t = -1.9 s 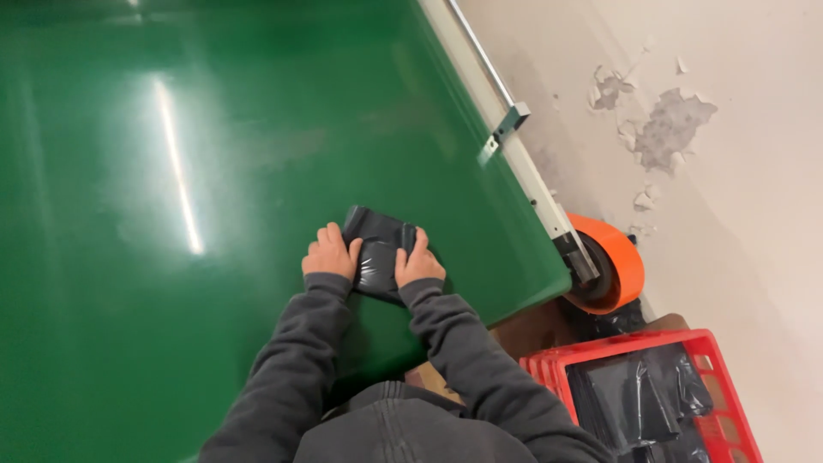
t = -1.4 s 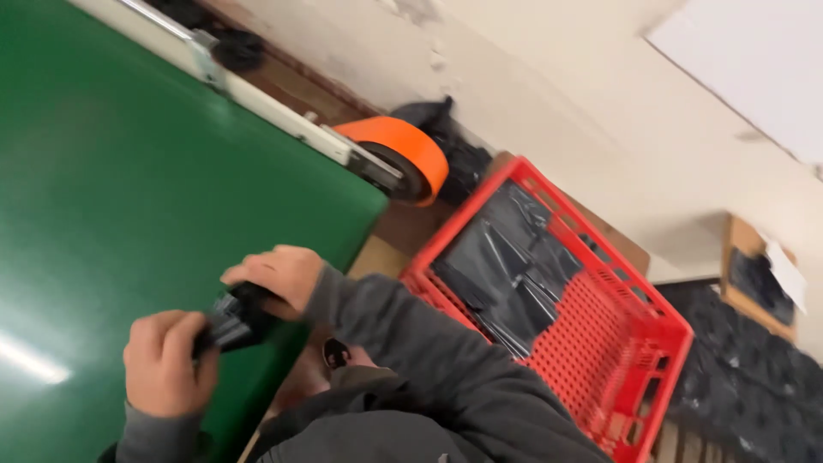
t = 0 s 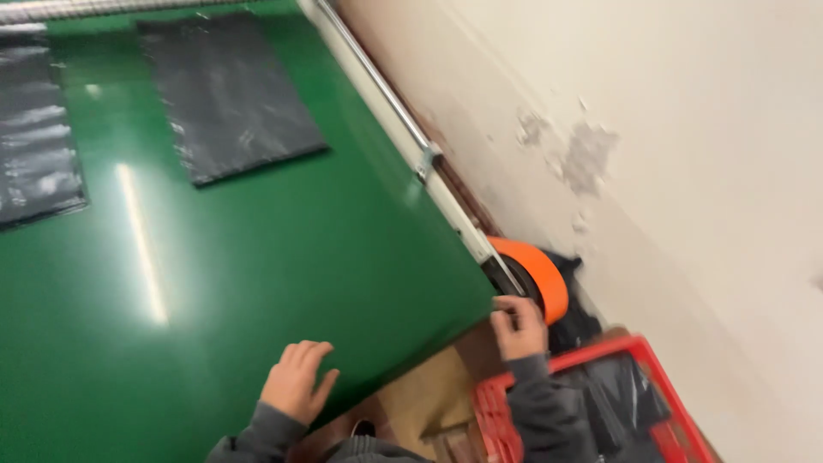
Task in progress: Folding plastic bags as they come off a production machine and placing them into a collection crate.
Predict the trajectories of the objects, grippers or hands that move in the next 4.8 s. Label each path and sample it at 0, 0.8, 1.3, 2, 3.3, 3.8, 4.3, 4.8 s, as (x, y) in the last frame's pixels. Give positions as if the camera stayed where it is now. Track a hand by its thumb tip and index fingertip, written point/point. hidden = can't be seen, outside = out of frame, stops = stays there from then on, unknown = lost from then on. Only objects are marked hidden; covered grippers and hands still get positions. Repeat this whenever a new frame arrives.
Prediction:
small black plastic bag: (231, 96) (282, 235) (281, 236) (290, 276) (279, 286) (314, 293) (344, 294) (333, 284)
large black plastic bag: (32, 126) (32, 126) (32, 126) (32, 126) (32, 126) (32, 126) (32, 126) outside
left hand: (333, 371)/(326, 346) (325, 392)/(307, 339) (328, 383)/(304, 333) (221, 268)/(216, 262) (219, 309)/(208, 290) (301, 329)/(306, 338) (317, 281)/(303, 284) (158, 446)/(99, 412)
right hand: (499, 314)/(502, 302) (390, 294)/(427, 270) (408, 282)/(417, 261) (380, 243)/(380, 243) (359, 305)/(346, 296) (323, 359)/(305, 343) (371, 312)/(367, 301) (228, 370)/(213, 355)

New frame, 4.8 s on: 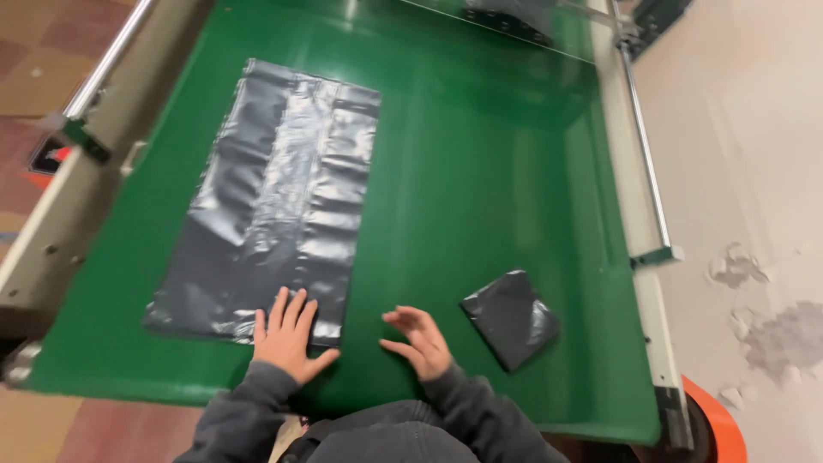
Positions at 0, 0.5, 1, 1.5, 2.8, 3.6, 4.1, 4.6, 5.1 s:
small black plastic bag: (511, 319) (511, 319) (511, 319) (511, 319) (511, 319) (511, 319) (505, 319) (548, 346) outside
large black plastic bag: (280, 206) (287, 211) (338, 265) (349, 252) (344, 305) (434, 307) (500, 310) (520, 326) outside
left hand: (339, 351)/(319, 298) (313, 331)/(313, 314) (256, 251)/(257, 244) (284, 171)/(272, 163) (321, 306)/(321, 319) (412, 288)/(405, 279) (498, 284)/(482, 274) (529, 333)/(535, 315) (541, 401)/(558, 383)
right hand: (419, 333)/(406, 309) (332, 332)/(323, 306) (421, 267)/(423, 260) (392, 189)/(400, 173) (344, 348)/(326, 335) (452, 316)/(473, 308) (527, 320)/(562, 315) (561, 351)/(601, 317) outside

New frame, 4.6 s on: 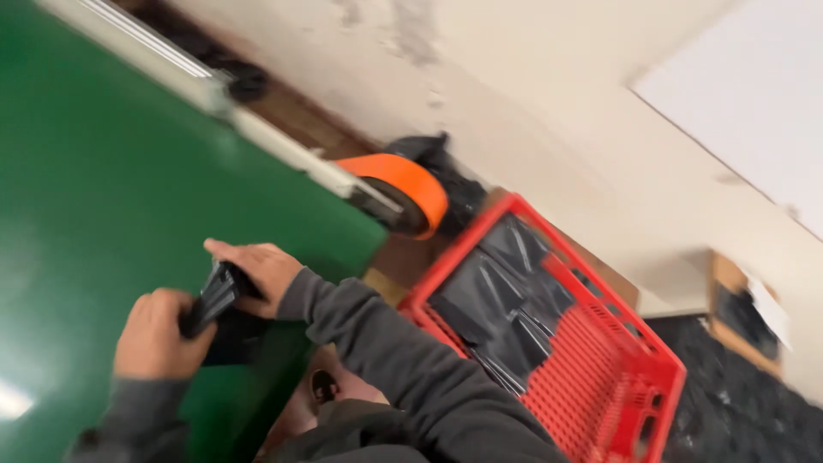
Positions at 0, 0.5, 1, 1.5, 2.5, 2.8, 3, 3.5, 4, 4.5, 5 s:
small black plastic bag: (226, 315) (595, 305) (547, 313) hidden hidden hidden hidden hidden hidden hidden hidden
large black plastic bag: (221, 300) (597, 302) (547, 310) hidden hidden hidden hidden hidden hidden hidden hidden
small black plastic bag: hidden hidden hidden outside (63, 284) (57, 275) (37, 283) outside (96, 367) (68, 376) (76, 416)
left hand: (210, 319)/(189, 305) (288, 343)/(277, 320) (246, 370)/(233, 357) (217, 434)/(205, 428) (236, 416)/(172, 387) (201, 405)/(172, 391) (184, 414)/(174, 408) outside outside outside/(26, 392) outside
right hand: (241, 302)/(216, 247) (612, 317)/(627, 307) (574, 314)/(587, 309) (355, 299)/(352, 282) (270, 247)/(287, 230) (269, 251)/(289, 222) (262, 279)/(287, 241) (306, 353)/(275, 355) (69, 266)/(51, 247) (65, 287)/(39, 277) (198, 328)/(178, 333)

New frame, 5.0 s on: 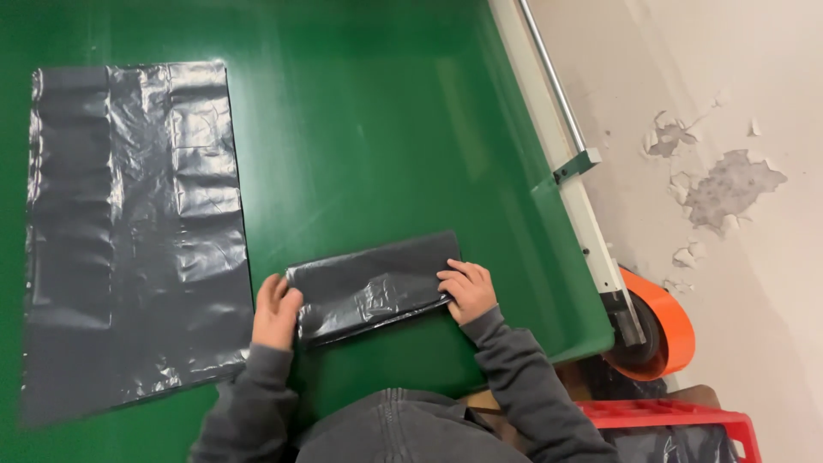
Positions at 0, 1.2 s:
small black plastic bag: (375, 288) (427, 279)
left hand: (293, 294)/(284, 275) (383, 268)/(359, 258)
right hand: (450, 294)/(442, 287) (462, 295)/(468, 284)

